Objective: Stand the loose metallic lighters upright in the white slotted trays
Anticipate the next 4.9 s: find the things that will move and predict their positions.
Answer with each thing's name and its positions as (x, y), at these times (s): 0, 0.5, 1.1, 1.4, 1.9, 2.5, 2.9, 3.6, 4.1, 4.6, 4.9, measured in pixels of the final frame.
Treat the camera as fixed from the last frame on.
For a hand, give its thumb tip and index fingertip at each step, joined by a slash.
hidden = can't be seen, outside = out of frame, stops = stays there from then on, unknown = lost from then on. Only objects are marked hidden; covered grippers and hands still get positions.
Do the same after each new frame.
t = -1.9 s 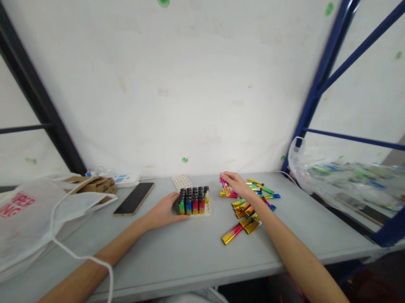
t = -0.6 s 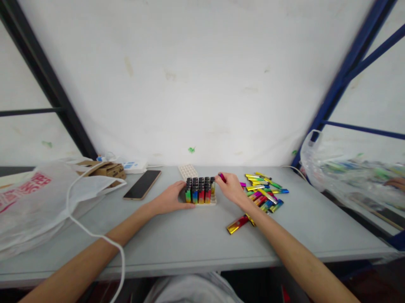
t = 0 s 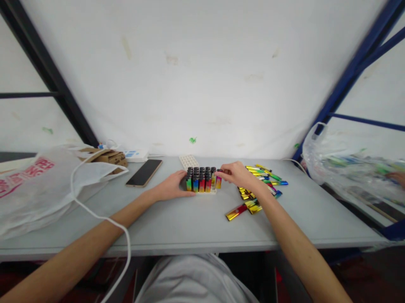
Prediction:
blue and gold lighter: hidden hidden hidden hidden (262, 178) (250, 162) (232, 169) (230, 170) (229, 169) (221, 185) (217, 182)
right hand: (215, 173)/(221, 179) (212, 179)/(221, 184) (253, 167)/(254, 169) (257, 189)/(251, 184) (254, 183)/(252, 181) (253, 162)/(248, 163) (229, 155)/(229, 164) (228, 162)/(230, 175) (227, 159)/(223, 171) (213, 180)/(225, 181) (212, 181)/(222, 182)

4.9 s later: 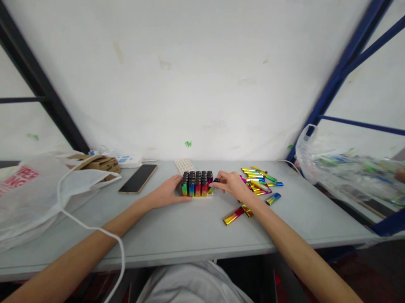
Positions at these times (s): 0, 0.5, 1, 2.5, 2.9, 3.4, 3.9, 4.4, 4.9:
white slotted tray filled with lighters: (197, 194) (197, 194) (197, 194) (197, 194) (197, 194) (197, 194) (198, 193) (205, 184) (208, 168)
green and gold lighter: hidden hidden (251, 183) (226, 177) (225, 179) (218, 186) (211, 188) (216, 181) (218, 166)
left hand: (192, 200)/(191, 182) (192, 198)/(190, 180) (192, 199)/(189, 182) (192, 200)/(190, 182) (192, 200)/(190, 182) (192, 200)/(190, 181) (192, 200)/(191, 181) (198, 191)/(197, 170) (205, 174)/(200, 165)
right hand: (209, 185)/(219, 186) (216, 177)/(226, 183) (246, 192)/(245, 190) (218, 175)/(225, 183) (217, 177)/(224, 185) (212, 183)/(222, 189) (206, 195)/(218, 198) (226, 177)/(224, 169) (229, 180)/(225, 177)

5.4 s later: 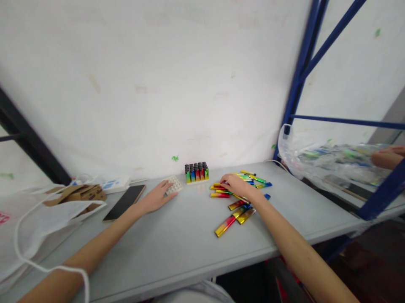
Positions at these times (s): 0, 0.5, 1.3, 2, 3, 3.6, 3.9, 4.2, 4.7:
white slotted tray: (173, 186) (194, 205) (204, 204) (205, 203) (205, 203) (206, 205) (200, 202) (200, 202) (203, 204)
magenta and gold lighter: (221, 185) (223, 175) (215, 178) (214, 183) (196, 191) (193, 193) (186, 192) (187, 192) (190, 193)
magenta and gold lighter: hidden hidden hidden hidden hidden hidden (220, 187) (220, 187) (218, 171)
left hand: (179, 193)/(176, 185) (194, 219)/(198, 200) (197, 217)/(193, 201) (198, 218)/(194, 200) (199, 218)/(195, 198) (198, 218)/(195, 199) (192, 216)/(189, 199) (192, 215)/(189, 199) (195, 217)/(192, 200)
right hand: (222, 183)/(220, 186) (222, 174)/(221, 178) (215, 166)/(216, 182) (213, 176)/(217, 187) (194, 192)/(197, 189) (197, 192)/(198, 186) (223, 182)/(221, 179) (226, 185)/(224, 184) (218, 168)/(219, 171)

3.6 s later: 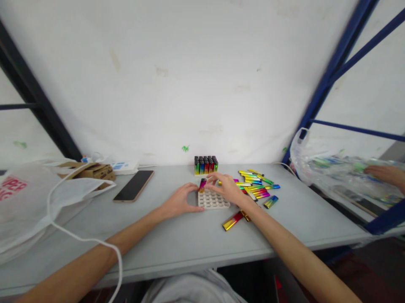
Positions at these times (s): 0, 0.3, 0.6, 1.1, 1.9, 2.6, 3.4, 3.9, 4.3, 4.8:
magenta and gold lighter: hidden (227, 183) (226, 183) (230, 167) (229, 176) (222, 178) (206, 189) (205, 188) (202, 188) (196, 187)
right hand: (206, 184)/(206, 179) (231, 178)/(229, 174) (233, 181)/(231, 180) (231, 164)/(230, 167) (227, 164)/(229, 180) (220, 168)/(219, 182) (202, 189)/(210, 193) (202, 188)/(208, 193) (203, 191)/(207, 190) (233, 190)/(233, 189)

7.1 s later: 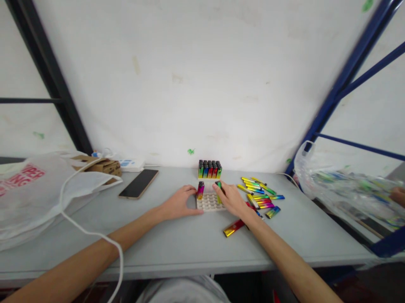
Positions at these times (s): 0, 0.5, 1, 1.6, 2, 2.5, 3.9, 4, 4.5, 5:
green and gold lighter: (220, 191) (208, 194) (203, 196) (202, 195) (202, 195) (202, 195) (201, 195) (201, 195) (200, 189) (200, 191)
red and gold lighter: (228, 190) (228, 190) (229, 190) (229, 177) (228, 187) (225, 187) (208, 198) (206, 198) (201, 198) (201, 198)
right hand: (213, 185)/(216, 194) (201, 197)/(206, 198) (227, 180)/(232, 190) (228, 180)/(227, 179) (223, 178)/(224, 189) (216, 184)/(223, 193) (206, 196)/(211, 202) (204, 197)/(209, 202) (197, 206)/(203, 203) (244, 188)/(247, 189)

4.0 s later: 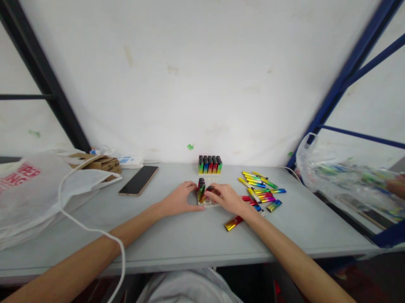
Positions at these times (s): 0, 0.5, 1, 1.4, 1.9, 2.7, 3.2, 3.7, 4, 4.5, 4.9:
silver and gold lighter: hidden (246, 182) (246, 182) (239, 172) (229, 182) (226, 181) (226, 179) (213, 193) (208, 196) (204, 196) (203, 196)
right hand: (205, 193)/(210, 198) (198, 201)/(204, 198) (245, 182)/(248, 183) (240, 173)/(239, 175) (226, 173)/(227, 179) (220, 180)/(225, 188) (220, 179)/(223, 185) (211, 186)/(218, 194) (207, 193)/(212, 198) (230, 177)/(230, 180) (247, 187)/(250, 187)

